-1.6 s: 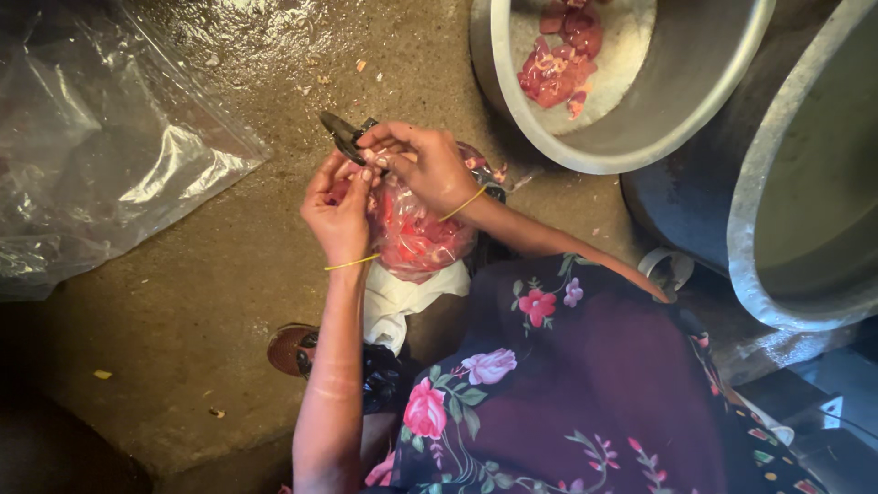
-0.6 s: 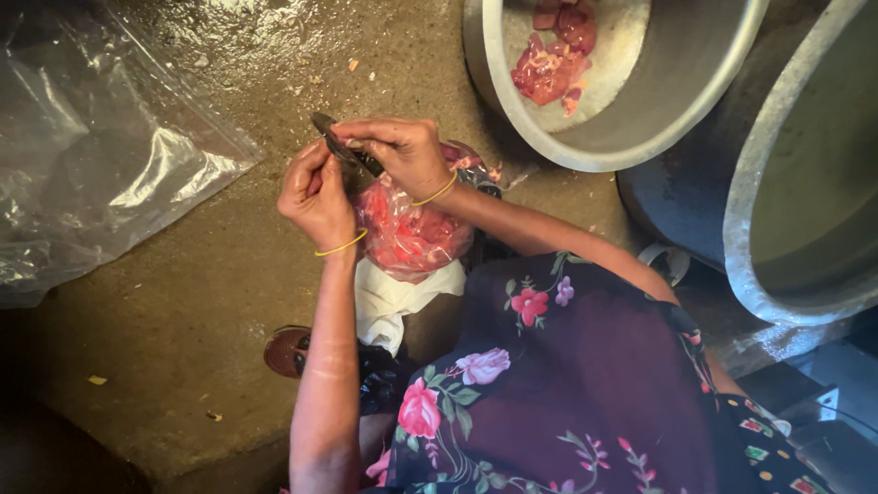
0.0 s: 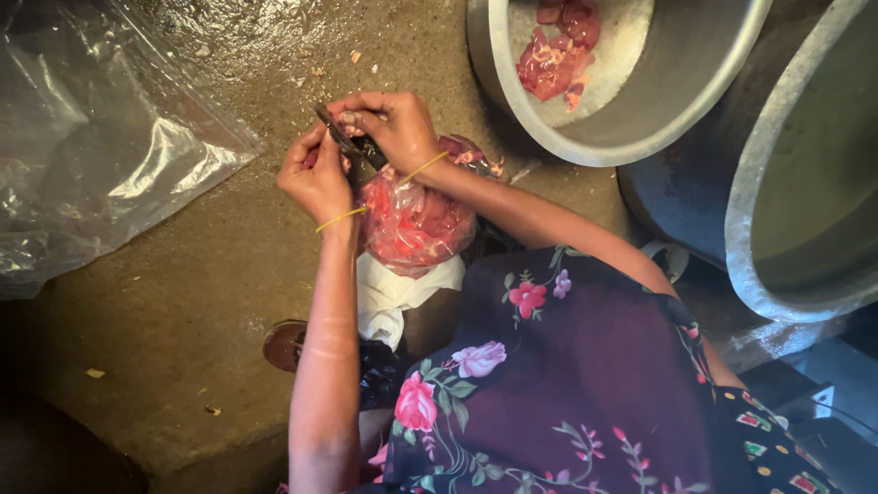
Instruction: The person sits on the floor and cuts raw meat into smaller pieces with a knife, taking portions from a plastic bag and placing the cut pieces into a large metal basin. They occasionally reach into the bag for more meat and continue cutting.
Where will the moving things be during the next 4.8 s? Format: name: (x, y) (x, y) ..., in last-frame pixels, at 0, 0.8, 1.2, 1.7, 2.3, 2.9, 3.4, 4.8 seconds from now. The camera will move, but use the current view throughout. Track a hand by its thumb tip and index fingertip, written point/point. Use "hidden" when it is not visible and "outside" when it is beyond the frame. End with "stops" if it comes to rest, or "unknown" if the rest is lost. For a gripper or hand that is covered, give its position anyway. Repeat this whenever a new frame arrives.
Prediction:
clear plastic bag of raw meat: (417, 220) (417, 220) (417, 220) (417, 220) (417, 220) (417, 220) (417, 220) (437, 258)
pinkish-red piece of raw meat: (329, 143) (368, 184) (345, 176) (356, 153) (334, 132) (346, 134) (400, 33) (574, 31)
left hand: (327, 119)/(322, 114) (355, 196)/(353, 170) (350, 171)/(329, 159) (342, 172)/(334, 157) (329, 132)/(310, 114) (338, 113)/(329, 104) (180, 149)/(170, 134) (406, 213)/(400, 195)
right hand: (353, 113)/(332, 102) (401, 137)/(381, 141) (380, 163)/(362, 156) (367, 162)/(355, 140) (349, 120)/(339, 116) (354, 114)/(350, 115) (402, 48)/(398, 26) (777, 216)/(777, 192)

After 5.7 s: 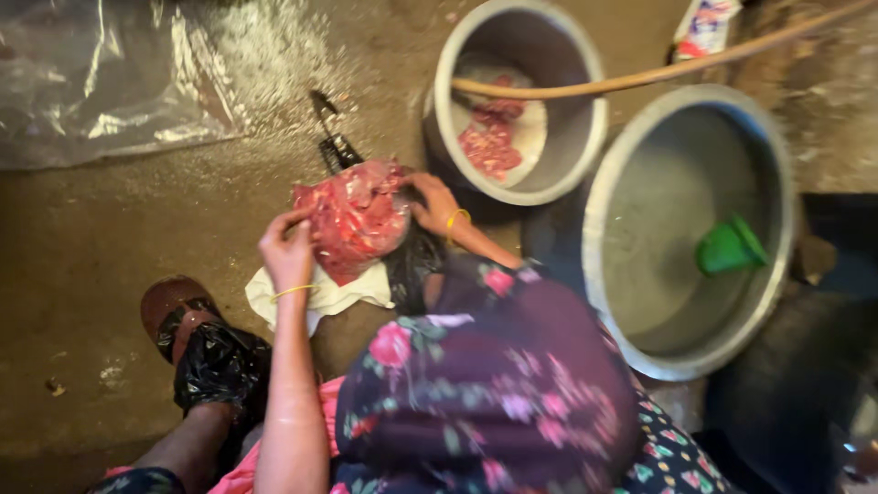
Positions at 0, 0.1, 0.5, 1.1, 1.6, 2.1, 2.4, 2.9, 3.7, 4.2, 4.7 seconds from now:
clear plastic bag of raw meat: (357, 215) (357, 213) (361, 213) (359, 215) (345, 219) (335, 221) (333, 219) (303, 237) (307, 242) (337, 219) (339, 217)
left hand: (308, 210)/(307, 197) (322, 201)/(321, 188) (326, 192)/(329, 180) (337, 205)/(335, 193) (309, 238)/(302, 221) (288, 237)/(277, 217) (291, 239)/(284, 219) (235, 242)/(231, 238) (272, 224)/(267, 218) (280, 208)/(273, 212) (323, 216)/(317, 218)
right hand: (396, 199)/(382, 166) (388, 196)/(379, 165) (392, 191)/(383, 159) (381, 204)/(367, 179) (325, 273)/(308, 256) (331, 272)/(305, 255) (359, 256)/(332, 246) (367, 228)/(351, 218) (427, 203)/(421, 198) (409, 212)/(409, 192) (371, 225)/(341, 200)

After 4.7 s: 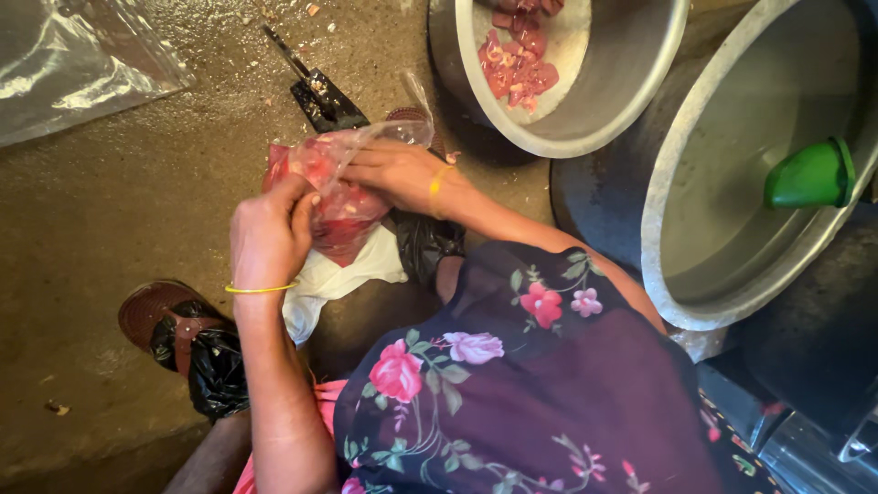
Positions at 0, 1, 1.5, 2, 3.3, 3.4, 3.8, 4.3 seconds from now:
clear plastic bag of raw meat: (336, 192) (341, 196) (362, 199) stops
dark red chunk of raw meat: hidden (372, 210) (323, 173) (342, 167) (302, 117) (302, 114) (281, 86) (269, 67)
left hand: (316, 196)/(309, 198) (321, 192)/(317, 188) (284, 152)/(331, 142) (317, 182)/(325, 155) (307, 123)/(291, 101) (302, 116)/(287, 97) (275, 83)/(255, 59) (270, 59)/(249, 24)
right hand: (375, 190)/(335, 167) (385, 221)/(360, 204) (352, 184)/(304, 152) (372, 170)/(342, 134) (325, 119)/(315, 98) (323, 114)/(311, 91) (306, 85)/(294, 60) (286, 57)/(270, 31)

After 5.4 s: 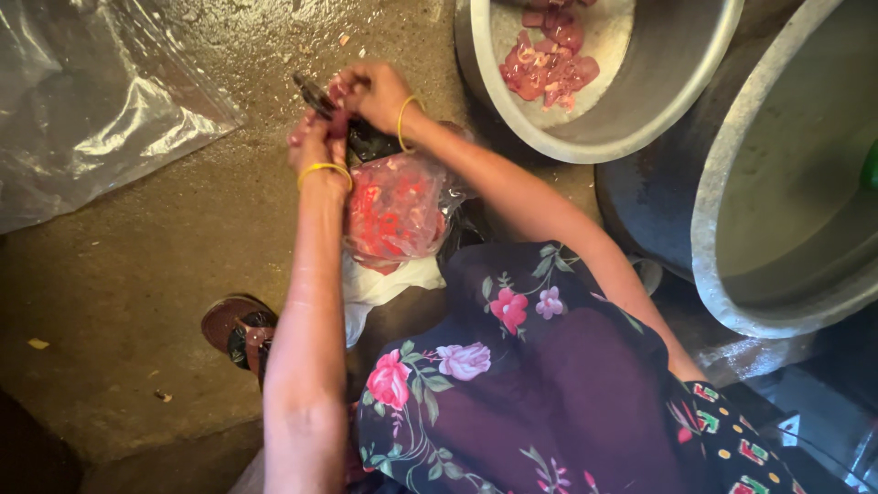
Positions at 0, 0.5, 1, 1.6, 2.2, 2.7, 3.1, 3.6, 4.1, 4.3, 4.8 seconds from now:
dark red chunk of raw meat: (335, 110) (335, 20) (382, 151) (377, 164) (369, 149) (364, 132) (343, 84) (342, 87) (381, 21) (389, 95) (361, 119)
small fatty piece of raw meat: hidden (184, 118) (324, 168) (303, 158) (312, 156) (313, 148) (288, 112) (296, 110) (156, 96) (235, 139) (324, 145)
left hand: (324, 96)/(312, 80) (220, 86)/(188, 71) (342, 163)/(334, 153) (330, 148)/(326, 147) (343, 146)/(320, 140) (334, 140)/(323, 134) (308, 105)/(290, 89) (316, 92)/(296, 76) (190, 74)/(171, 74) (260, 124)/(240, 117) (338, 142)/(326, 129)
right hand: (330, 98)/(322, 83) (341, 17)/outside (385, 120)/(362, 137) (374, 146)/(348, 142) (349, 178)/(344, 152) (366, 142)/(360, 125) (333, 94)/(315, 77) (324, 80)/(309, 66) outside (385, 63)/(362, 71) (358, 126)/(350, 113)

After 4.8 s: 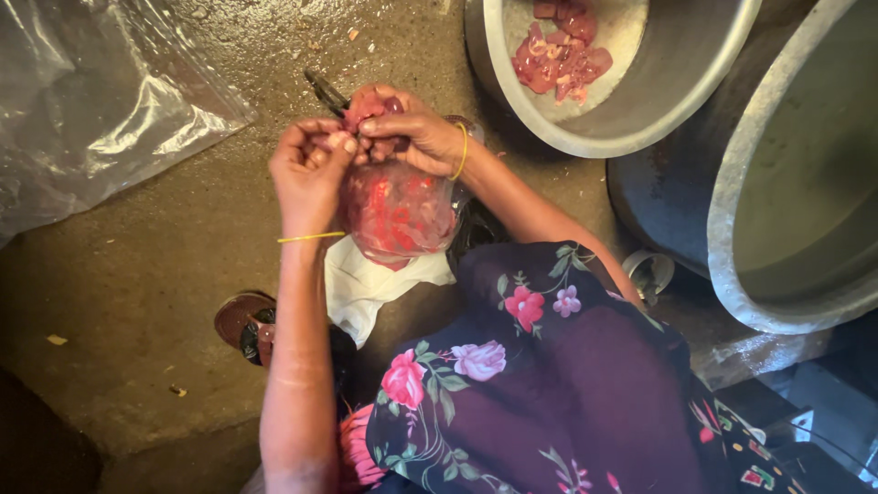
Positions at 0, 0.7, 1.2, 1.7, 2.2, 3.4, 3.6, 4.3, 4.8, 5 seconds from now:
dark red chunk of raw meat: (370, 115) (365, 77) (559, 32) (560, 51) stops
small fatty piece of raw meat: (333, 141) (310, 113) (229, 132) (343, 136) (329, 119) (336, 119) (344, 126) (345, 112) stops
left hand: (347, 139)/(336, 126) (315, 84)/(302, 69) (234, 135)/(222, 120) (335, 146)/(328, 129) (323, 126)/(313, 116) (326, 102)/(319, 99) (331, 104)/(322, 99) (338, 108)/(327, 92) (342, 111)/(330, 97) (334, 108)/(328, 98)
right hand: (368, 122)/(359, 109) (341, 77)/(337, 59) (546, 52)/(554, 16) (414, 107)/(404, 91) (344, 121)/(331, 95) (335, 104)/(324, 88) (343, 107)/(330, 87) (351, 106)/(337, 88) stops

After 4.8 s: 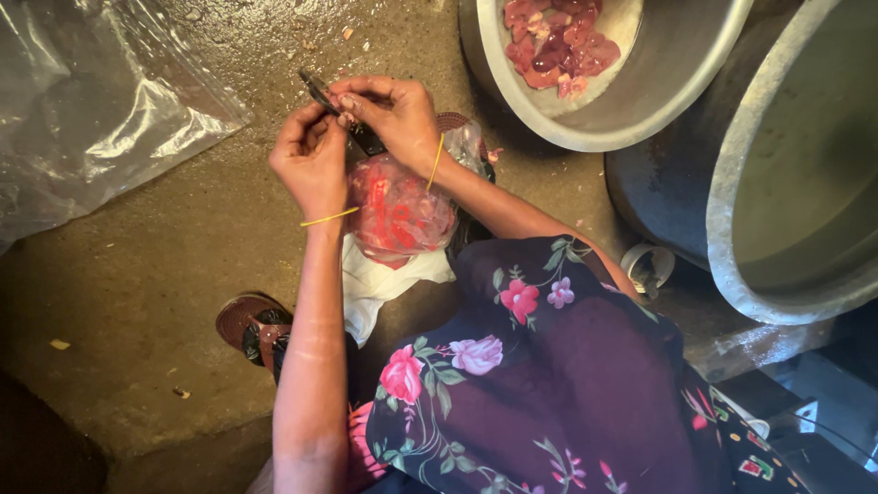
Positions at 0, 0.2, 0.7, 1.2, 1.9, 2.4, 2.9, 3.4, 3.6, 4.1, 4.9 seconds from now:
small fatty piece of raw meat: (340, 113) (339, 117) (332, 112) (328, 101) (333, 102) (339, 106) (341, 107) (331, 101) (335, 106) (350, 114) (575, 84)
left hand: (338, 110)/(326, 96) (330, 108)/(325, 98) (319, 103)/(313, 93) (309, 85)/(300, 76) (312, 79)/(309, 70) (317, 77)/(319, 70) (326, 85)/(318, 74) (315, 79)/(305, 67) (319, 79)/(312, 68) (345, 90)/(344, 88) (447, 179)/(445, 161)
right hand: (344, 99)/(334, 83) (346, 104)/(332, 88) (335, 97)/(322, 82) (322, 83)/(308, 68) (316, 80)/(307, 68) (328, 78)/(319, 67) (324, 85)/(314, 70) (322, 79)/(311, 64) (322, 79)/(313, 65) (339, 90)/(331, 79) (596, 82)/(606, 67)

